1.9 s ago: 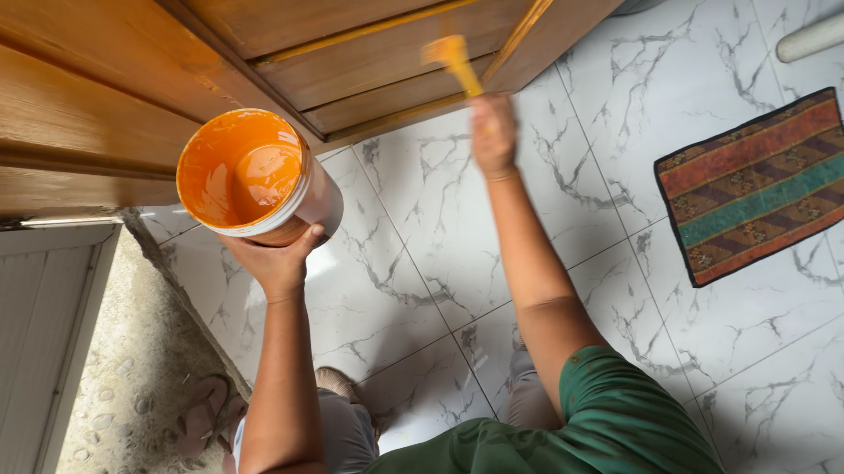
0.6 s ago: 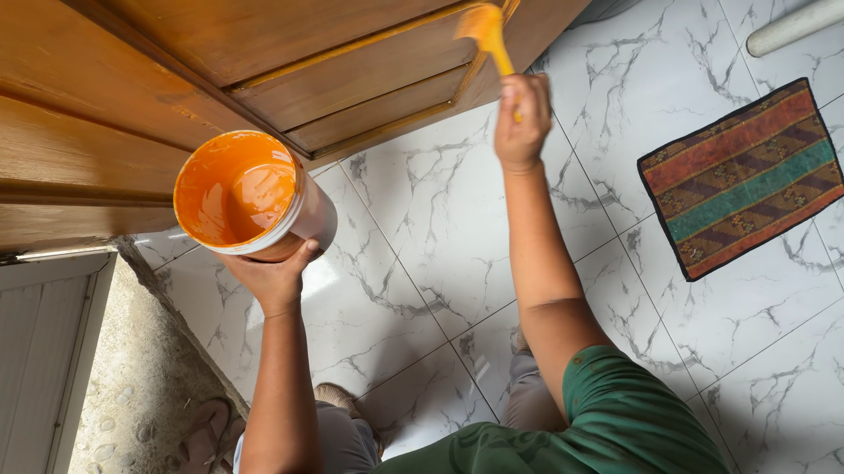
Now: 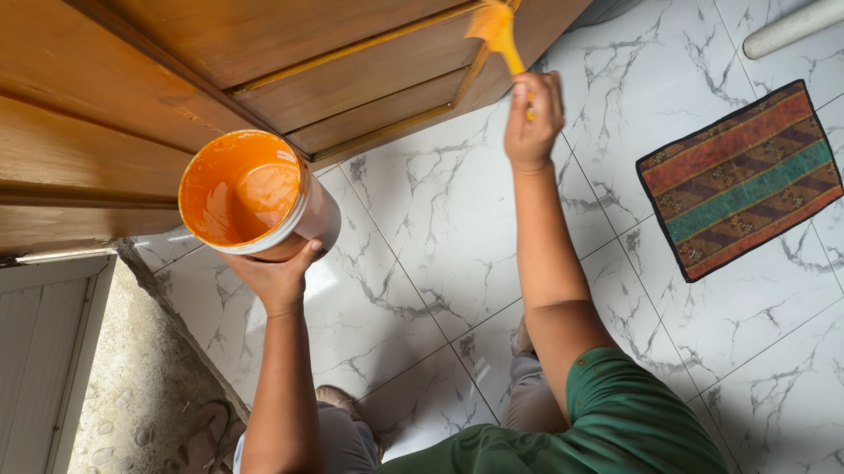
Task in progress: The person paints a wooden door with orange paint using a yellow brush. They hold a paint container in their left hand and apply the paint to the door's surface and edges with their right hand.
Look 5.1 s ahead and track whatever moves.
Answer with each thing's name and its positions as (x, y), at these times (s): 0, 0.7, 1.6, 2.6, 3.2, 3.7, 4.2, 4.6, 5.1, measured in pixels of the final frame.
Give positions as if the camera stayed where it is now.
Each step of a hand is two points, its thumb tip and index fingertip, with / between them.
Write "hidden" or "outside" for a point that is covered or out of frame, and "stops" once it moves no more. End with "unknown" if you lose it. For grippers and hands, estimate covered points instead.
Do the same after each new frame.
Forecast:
white bucket of orange paint: (259, 195) (240, 196) (240, 195) (260, 190) (245, 191) (257, 193) (258, 197) (264, 193) (268, 191)
yellow paintbrush: (510, 55) (427, 80) (520, 59) (354, 142) (478, 92) (496, 49) (555, 41) (475, 66) (499, 48)
left hand: (320, 241)/(228, 207) (304, 238)/(210, 213) (304, 235)/(211, 212) (318, 235)/(230, 205) (307, 237)/(219, 206) (319, 243)/(237, 200) (319, 246)/(238, 203) (324, 246)/(245, 200) (329, 243)/(255, 196)
right hand: (522, 82)/(518, 78) (447, 105)/(441, 101) (523, 90)/(520, 86) (382, 180)/(380, 176) (493, 125)/(492, 117) (495, 95)/(500, 76) (544, 82)/(555, 57) (475, 110)/(479, 92) (499, 91)/(503, 70)

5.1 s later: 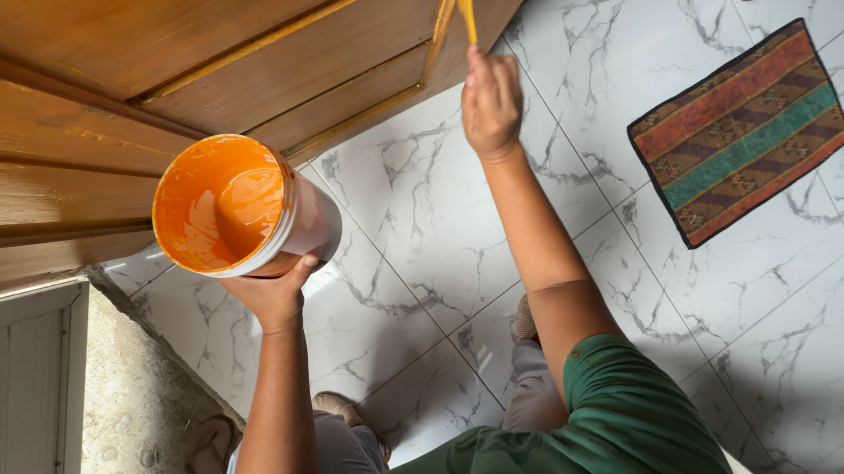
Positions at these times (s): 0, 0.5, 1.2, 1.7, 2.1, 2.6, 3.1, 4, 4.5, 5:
white bucket of orange paint: (245, 207) (245, 207) (243, 208) (242, 210) (237, 215) (232, 214) (226, 215) (208, 212) (222, 210) (206, 213)
yellow paintbrush: (470, 22) (443, 76) (434, 86) (445, 45) (451, 62) (437, 62) (360, 111) (388, 89) (359, 89) (451, 39)
left hand: (315, 254)/(233, 213) (314, 256)/(233, 214) (315, 257)/(230, 217) (311, 256)/(229, 218) (307, 259)/(237, 222) (303, 257)/(227, 221) (296, 256)/(225, 224) (279, 258)/(193, 238) (290, 252)/(203, 229) (277, 255)/(188, 239)
right hand: (475, 70)/(476, 47) (454, 108)/(453, 91) (441, 120)/(439, 106) (449, 91)/(450, 68) (460, 104)/(460, 83) (441, 105)/(441, 85) (389, 150)/(382, 132) (412, 125)/(404, 113) (373, 136)/(367, 115) (465, 81)/(461, 65)

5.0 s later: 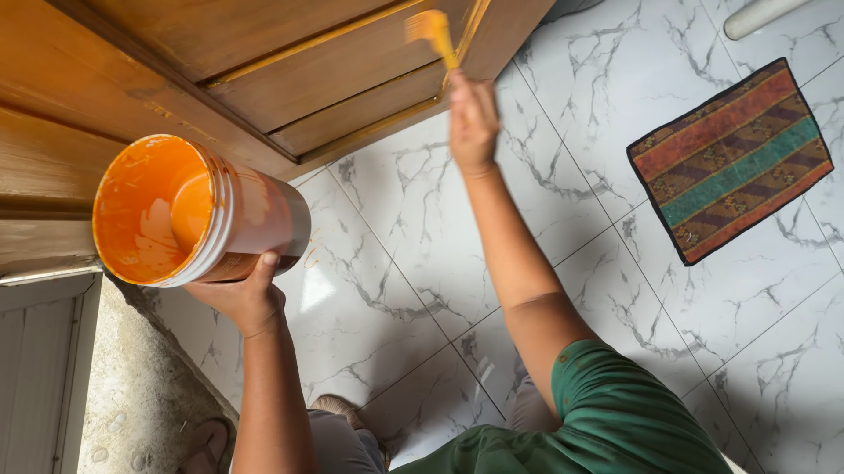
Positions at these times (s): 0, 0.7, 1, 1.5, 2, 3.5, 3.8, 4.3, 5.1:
white bucket of orange paint: (202, 212) (201, 210) (200, 214) (205, 213) (194, 218) (201, 219) (195, 223) (187, 231) (234, 215)
yellow paintbrush: (446, 51) (272, 134) (458, 46) (323, 86) (417, 60) (512, 25) (416, 44) (331, 98) (420, 104)
left hand: (269, 255)/(184, 237) (266, 251)/(177, 235) (265, 255)/(179, 240) (270, 254)/(186, 237) (261, 254)/(179, 240) (270, 263)/(186, 242) (265, 259)/(184, 242) (256, 263)/(163, 246) (308, 260)/(202, 229)
right hand: (459, 92)/(455, 76) (321, 170)/(305, 150) (477, 66)/(473, 57) (335, 123)/(325, 107) (433, 72)/(429, 58) (516, 68)/(518, 42) (412, 102)/(411, 75) (367, 141)/(356, 125) (461, 125)/(459, 102)

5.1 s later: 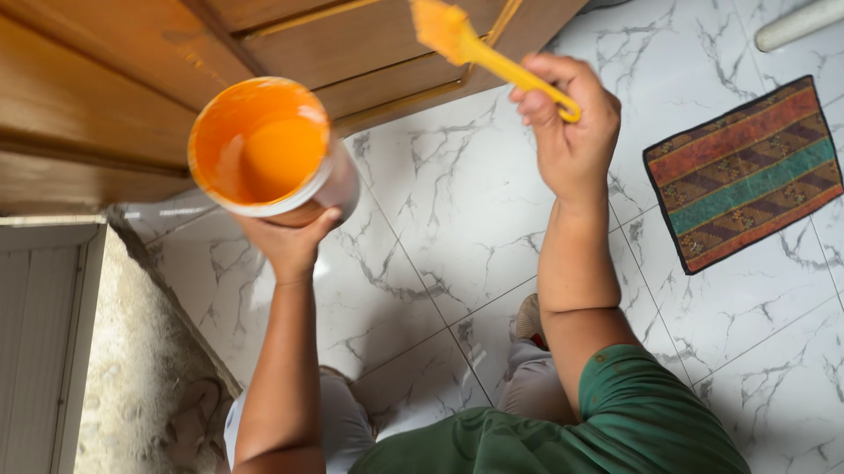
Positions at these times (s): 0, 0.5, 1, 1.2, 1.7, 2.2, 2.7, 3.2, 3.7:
white bucket of orange paint: (272, 153) (334, 163) (312, 161) (308, 162) (234, 161) (223, 164) (246, 160) (235, 166) (244, 159)
yellow paintbrush: (491, 61) (336, 173) (392, 105) (393, 116) (400, 136) (468, 90) (397, 113) (464, 93) (382, 115)
left hand: (339, 209)/(236, 163) (380, 225)/(276, 159) (365, 219)/(270, 162) (360, 220)/(269, 163) (304, 215)/(219, 178) (294, 219)/(212, 183) (310, 214)/(235, 186) (300, 216)/(223, 185) (307, 215)/(227, 191)
right hand: (529, 87)/(530, 65) (358, 181)/(362, 177) (449, 85)/(432, 84) (459, 104)/(445, 97) (419, 149)/(416, 139) (477, 121)/(473, 110) (402, 146)/(397, 134) (471, 118)/(469, 105) (388, 148)/(382, 136)

